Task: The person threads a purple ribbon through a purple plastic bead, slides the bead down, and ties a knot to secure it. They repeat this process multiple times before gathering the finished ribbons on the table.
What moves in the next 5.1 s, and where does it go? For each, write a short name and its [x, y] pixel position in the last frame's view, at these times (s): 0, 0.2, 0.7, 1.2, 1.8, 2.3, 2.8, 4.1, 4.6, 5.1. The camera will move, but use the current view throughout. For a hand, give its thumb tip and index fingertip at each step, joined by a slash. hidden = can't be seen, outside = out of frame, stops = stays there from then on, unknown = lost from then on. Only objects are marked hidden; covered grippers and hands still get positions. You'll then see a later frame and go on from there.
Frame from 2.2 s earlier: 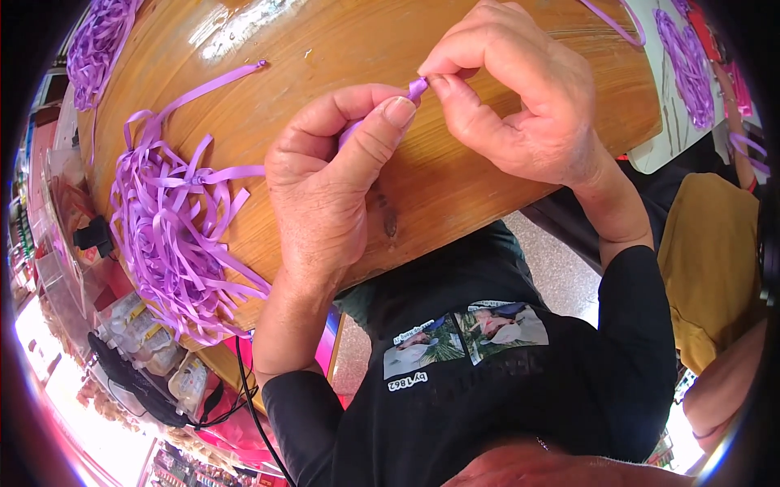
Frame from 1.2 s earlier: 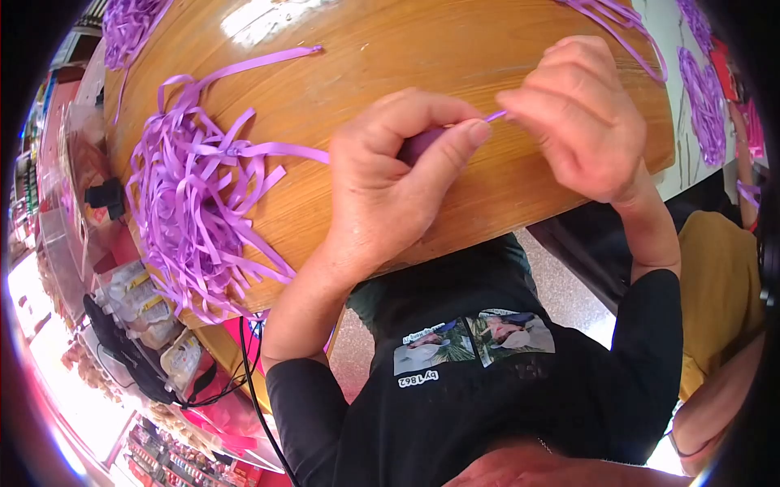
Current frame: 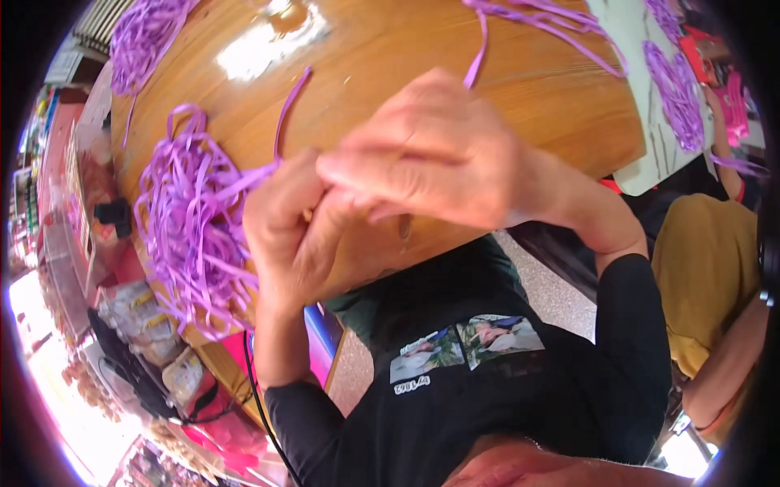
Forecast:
purple ribbon with plastic bead clasp: [262, 173] [266, 176] [439, 112] [444, 90] [349, 139] [369, 224] [365, 224] [383, 229] [372, 242] [383, 232]
left hand: [365, 191]/[351, 183] [377, 222]/[361, 202] [174, 255]/[176, 239] [122, 253]/[133, 245] [114, 239]/[129, 220] [225, 172]/[251, 147] [292, 143]/[316, 147] [368, 161]/[358, 133] [344, 163]/[340, 140] [352, 160]/[341, 110]
right hand: [389, 199]/[350, 160] [393, 217]/[363, 192] [621, 85]/[606, 67] [660, 93]/[648, 76] [665, 69]/[654, 46] [474, 67]/outside [376, 129]/[353, 95] [386, 146]/[353, 92] [385, 151]/[345, 99] [384, 142]/[350, 93]

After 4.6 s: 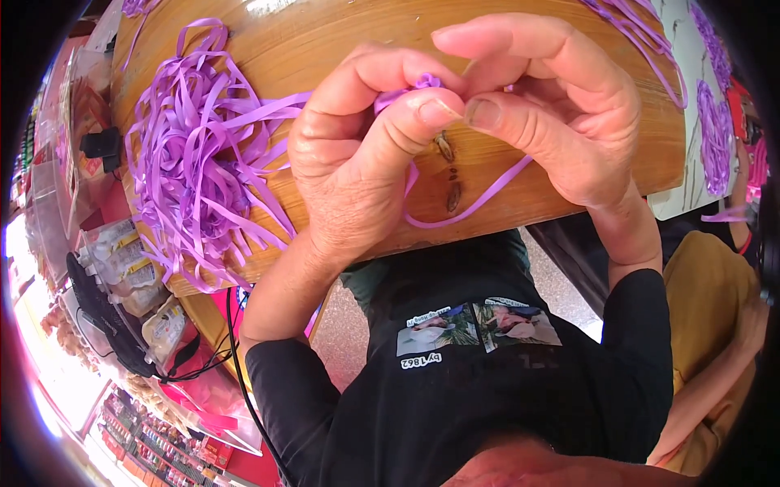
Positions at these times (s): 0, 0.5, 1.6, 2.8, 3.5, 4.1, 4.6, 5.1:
purple ribbon with plastic bead clasp: [463, 215] [479, 206] [481, 203] [463, 236] [514, 183] [518, 182] stops
left hand: [450, 103]/[447, 72] [463, 103]/[451, 36] [394, 88]/[413, 73] [437, 91]/[438, 64] [437, 85]/[435, 62] [436, 82]/[433, 66] [438, 83]/[438, 68] [445, 95]/[445, 80]
right hand: [507, 105]/[477, 23] [509, 94]/[472, 20] [462, 91]/[456, 54] [478, 83]/[464, 56] [471, 84]/[461, 49] [486, 80]/[471, 44] [483, 86]/[466, 58] [490, 87]/[473, 43]

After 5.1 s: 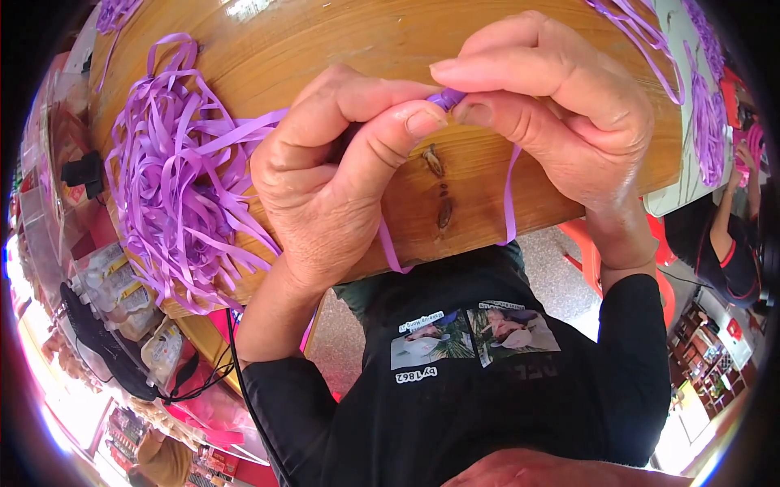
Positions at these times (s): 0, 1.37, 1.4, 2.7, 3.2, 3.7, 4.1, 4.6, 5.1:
purple ribbon with plastic bead clasp: [509, 209] [512, 218] [513, 217] [510, 205] [511, 204] [508, 203] [501, 210] [535, 214] [553, 142]
left hand: [426, 117]/[425, 99] [424, 121]/[426, 97] [422, 122]/[426, 97] [427, 136]/[431, 101] [461, 166]/[443, 119] [467, 181]/[447, 132] [479, 195]/[456, 149] [429, 142]/[441, 119] [341, 68]/[358, 55]
right hand: [477, 106]/[457, 58] [482, 121]/[458, 55] [483, 124]/[460, 59] [477, 125]/[458, 80] [473, 153]/[463, 101] [479, 174]/[470, 125] [472, 186]/[469, 139] [462, 128]/[465, 90] [646, 41]/[615, 21]

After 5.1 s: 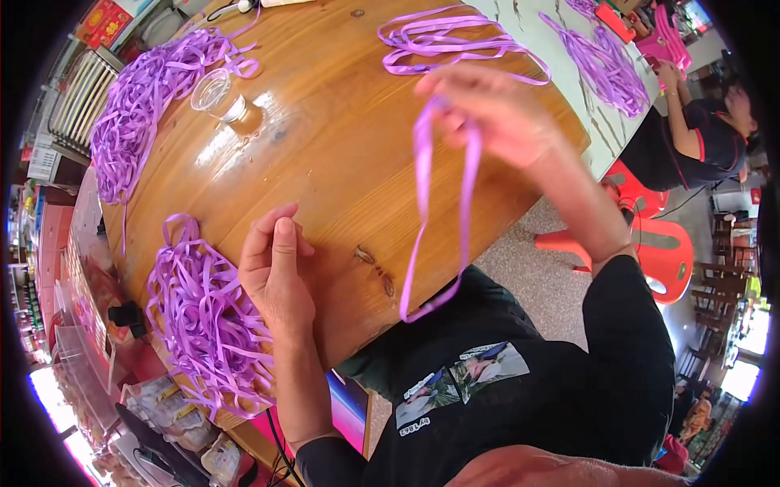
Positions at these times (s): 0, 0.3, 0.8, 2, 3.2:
purple ribbon with plastic bead clasp: [427, 201] [553, 101] [443, 47] hidden hidden
tangled pile of purple ribbons: [207, 319] [207, 319] [207, 319] [207, 319] [226, 321]
left hand: [285, 220]/[293, 208] [305, 217]/[312, 207] [313, 225]/[320, 219] [217, 381]/[203, 380] [135, 323]/[141, 298]
right hand: [446, 82]/[424, 86] outside [437, 13]/[435, 10] [203, 279]/[206, 267] [121, 234]/[122, 229]

